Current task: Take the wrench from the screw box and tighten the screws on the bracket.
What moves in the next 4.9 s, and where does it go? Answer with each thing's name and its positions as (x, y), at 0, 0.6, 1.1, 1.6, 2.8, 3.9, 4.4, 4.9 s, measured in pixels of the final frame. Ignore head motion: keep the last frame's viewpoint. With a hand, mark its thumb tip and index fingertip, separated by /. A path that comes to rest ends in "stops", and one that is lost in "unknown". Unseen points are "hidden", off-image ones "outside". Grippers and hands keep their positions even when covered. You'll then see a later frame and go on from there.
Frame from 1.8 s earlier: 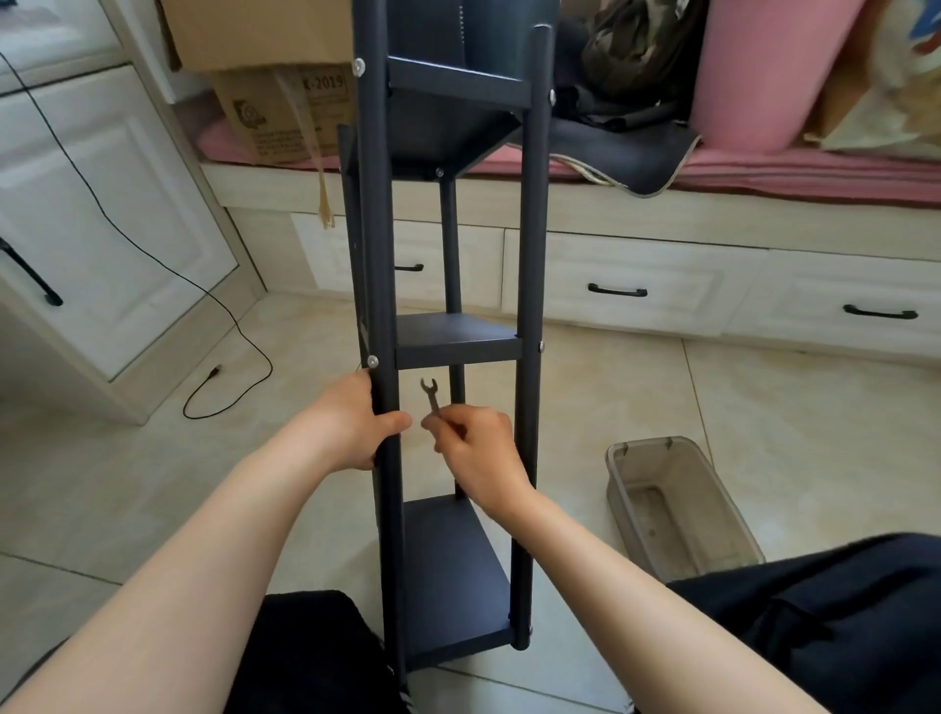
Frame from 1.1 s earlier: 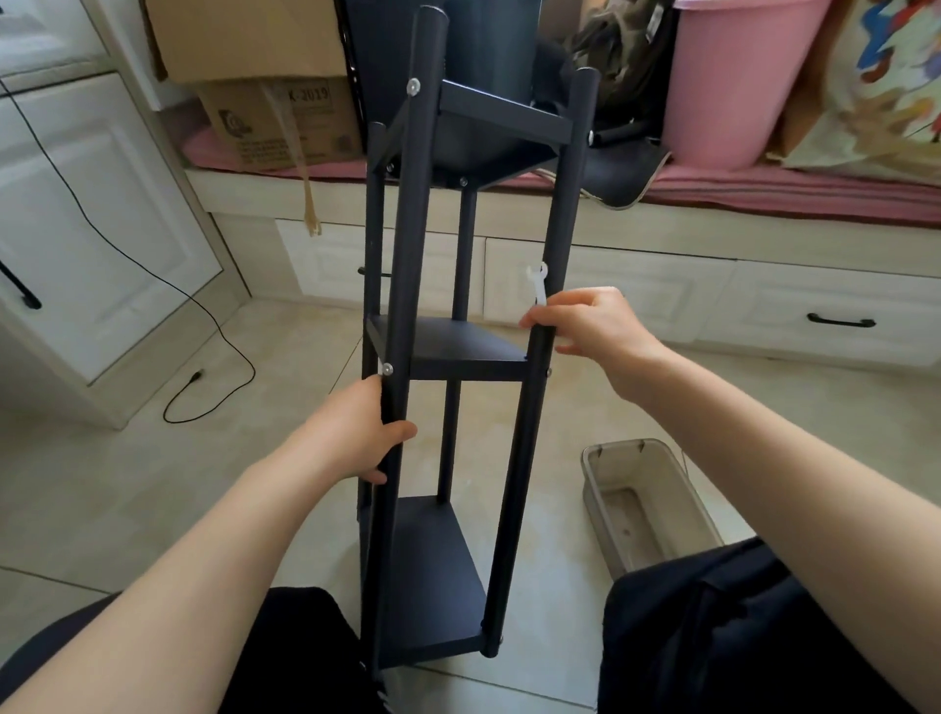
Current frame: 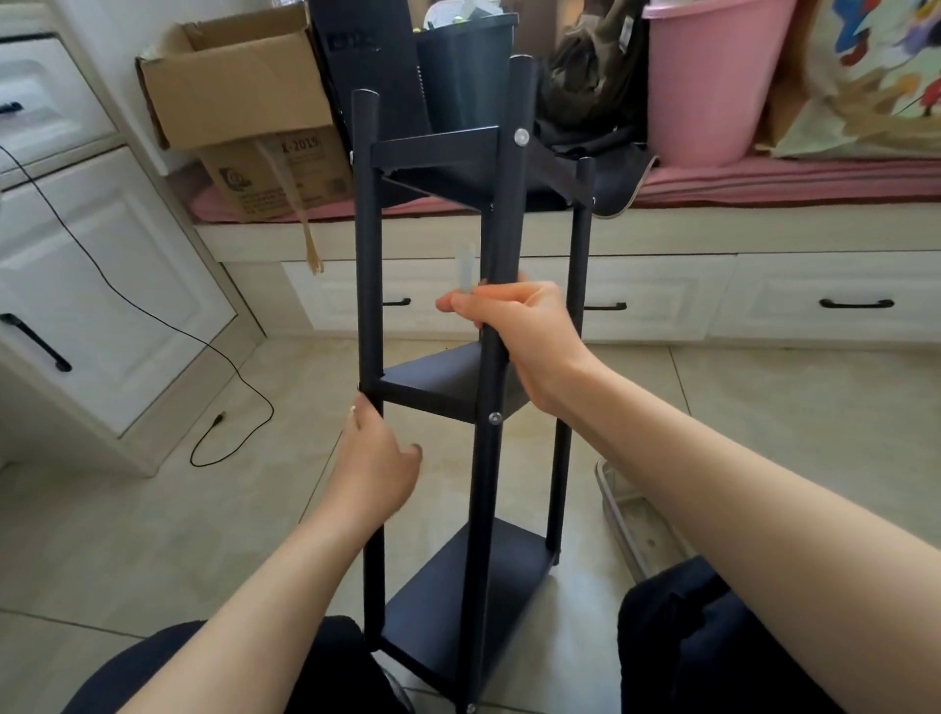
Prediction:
black three-tier shelf: (463, 380) (443, 381) (464, 376) (464, 375) (450, 366) (422, 370) (416, 363) (409, 364)
small metal wrench: (468, 271) (444, 286) (495, 392) (477, 438) (446, 414) hidden (391, 410) (390, 403)
left hand: (411, 440)/(368, 387) (478, 496)/(474, 477) (464, 487)/(459, 464) (456, 490)/(453, 467) (436, 473)/(431, 448) (380, 484)/(367, 449) (374, 465)/(355, 428) (374, 469)/(351, 421)
right hand: (450, 297)/(441, 297) (434, 316)/(421, 317) (498, 408)/(496, 424) (488, 453)/(480, 476) (448, 420)/(432, 426) (376, 417)/(376, 413) (389, 428)/(381, 422) (393, 414)/(384, 411)

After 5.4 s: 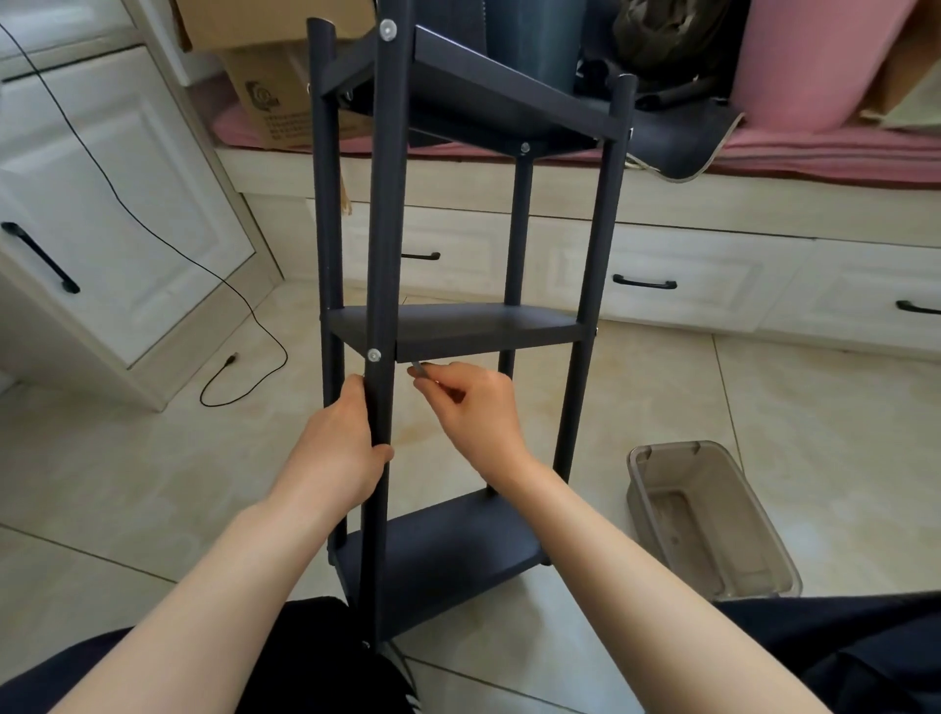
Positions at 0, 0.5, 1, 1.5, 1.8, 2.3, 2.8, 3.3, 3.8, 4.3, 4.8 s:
black three-tier shelf: (451, 327) (463, 327) (461, 322) (455, 323) (450, 324) (443, 324) (449, 325) (460, 323) (465, 322) (464, 339) (483, 345)
small metal wrench: (419, 372) (414, 368) (409, 364) (436, 369) (431, 364) (422, 370) (426, 367) (446, 368) (466, 368) (601, 361) (630, 291)
left hand: (386, 441)/(368, 402) (389, 441)/(377, 395) (389, 436)/(378, 397) (394, 433)/(377, 393) (394, 435)/(375, 389) (396, 435)/(377, 390) (397, 439)/(382, 401) (410, 439)/(398, 396) (412, 429)/(400, 387) (410, 472)/(404, 408) (397, 481)/(395, 439)
right hand: (421, 378)/(415, 367) (403, 376)/(406, 379) (415, 370)/(406, 368) (442, 382)/(427, 388) (449, 370)/(430, 375) (426, 381)/(418, 368) (435, 375)/(432, 358) (421, 364)/(413, 371) (469, 379)/(463, 375) (610, 370)/(609, 376) (628, 317)/(622, 315)

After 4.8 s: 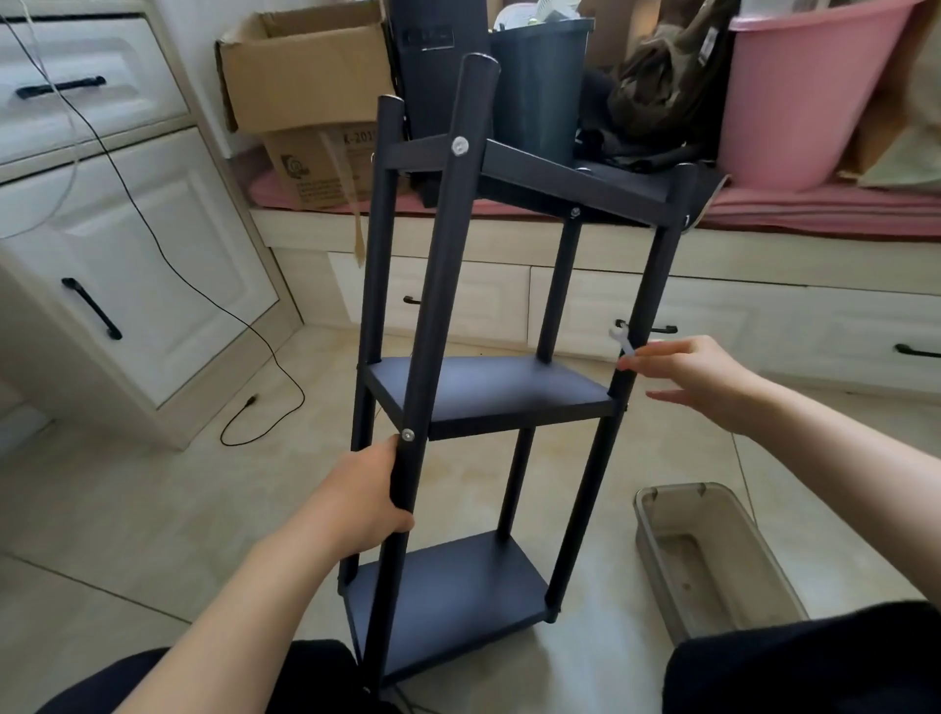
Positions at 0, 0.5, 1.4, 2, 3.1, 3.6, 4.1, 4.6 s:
black three-tier shelf: (488, 390) (505, 393) (509, 408) (478, 417) (482, 408) (455, 398) (463, 394) (470, 387)
small metal wrench: (623, 340) (635, 345) (601, 345) (468, 352) (427, 334) (484, 385) (503, 469) (476, 446)
left hand: (408, 517)/(407, 477) (394, 459)/(382, 439) (397, 452)/(384, 424) (568, 536)/(545, 498) (499, 517)/(484, 494) (473, 498)/(460, 463) (470, 491)/(452, 453) (461, 478)/(438, 453)
right hand: (622, 364)/(617, 362) (632, 366)/(628, 369) (611, 358)/(606, 347) (483, 358)/(471, 346) (443, 348)/(429, 336) (500, 403)/(497, 409) (515, 489)/(514, 501) (479, 461)/(467, 464)

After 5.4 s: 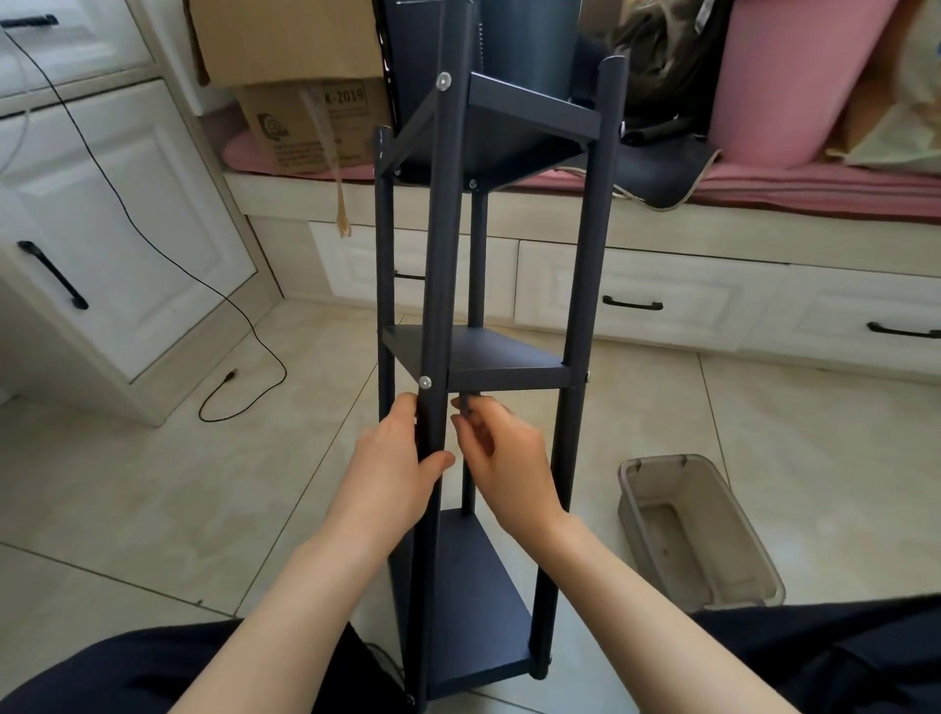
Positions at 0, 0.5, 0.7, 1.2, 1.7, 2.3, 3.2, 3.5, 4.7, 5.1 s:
black three-tier shelf: (473, 358) (463, 351) (460, 349) (455, 349) (477, 359) (468, 357) (459, 352) (460, 352) (473, 357) (495, 353)
small metal wrench: (465, 403) (457, 400) (454, 398) (448, 395) (472, 410) (463, 404) hidden hidden (673, 462) (715, 495)
left hand: (448, 448)/(430, 412) (439, 443)/(421, 409) (440, 441)/(423, 403) (445, 436)/(427, 399) (459, 449)/(437, 425) (457, 445)/(436, 419) (445, 447)/(430, 415) (445, 443)/(429, 416) (511, 441)/(486, 406) (516, 440)/(492, 413)
right hand: (457, 417)/(453, 414) (438, 399)/(439, 394) (432, 393)/(428, 390) (450, 411)/(444, 420) (477, 424)/(459, 426) (466, 419)/(456, 412) (436, 392)/(433, 395) (442, 392)/(438, 394) (677, 472)/(677, 491) (721, 515)/(711, 527)

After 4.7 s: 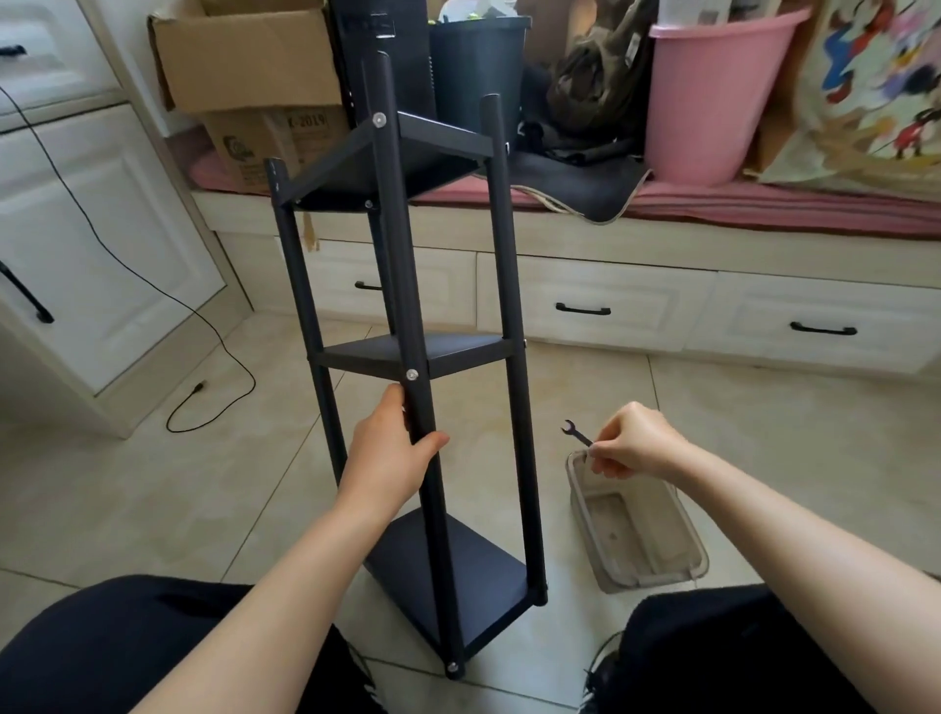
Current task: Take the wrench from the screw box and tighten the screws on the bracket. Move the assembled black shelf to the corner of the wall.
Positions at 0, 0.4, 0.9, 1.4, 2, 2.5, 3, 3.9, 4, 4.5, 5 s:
black three-tier shelf: (412, 353) (432, 349) (450, 354) (471, 362) (460, 355) (438, 359) (456, 369) (441, 370) (438, 368) (454, 312) (470, 242)
small metal wrench: (579, 436) (625, 479) (612, 515) stops
left hand: (446, 426)/(424, 397) (453, 426)/(430, 402) (460, 433)/(439, 410) (466, 449)/(451, 426) (435, 435)/(425, 418) (446, 445)/(446, 448) (505, 501)/(501, 452) (334, 358)/(318, 349) (326, 338)/(293, 324) (353, 257)/(355, 258) (392, 206)/(390, 212)
right hand: (600, 452)/(599, 469) (647, 492)/(637, 503) (632, 476)/(628, 484) (569, 376)/(572, 366) (543, 335)/(553, 306) (520, 330)/(521, 300) (557, 343)/(558, 311) (523, 396)/(508, 374) (519, 383)/(511, 374) (544, 279)/(539, 279) (553, 205)/(548, 197)

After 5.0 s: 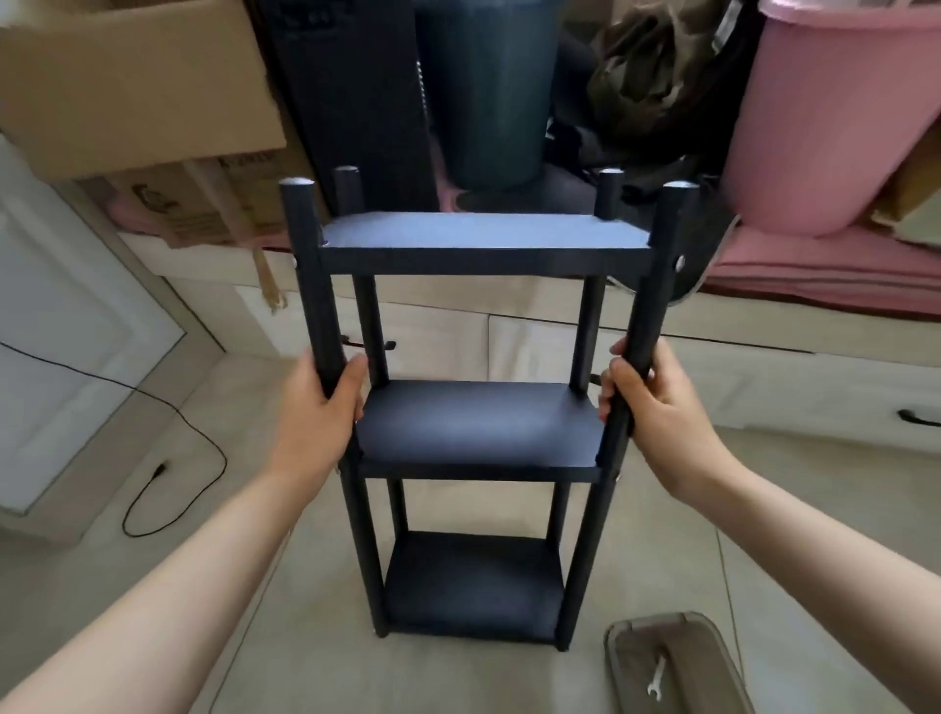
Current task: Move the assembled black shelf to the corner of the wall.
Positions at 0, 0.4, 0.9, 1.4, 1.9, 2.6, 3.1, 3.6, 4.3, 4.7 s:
black three-tier shelf: (479, 427) (482, 309) hidden hidden hidden hidden hidden hidden outside outside
left hand: (358, 356)/(355, 370) (270, 214)/(248, 204) unknown
right hand: (613, 361)/(609, 359) (718, 231)/(722, 209) unknown

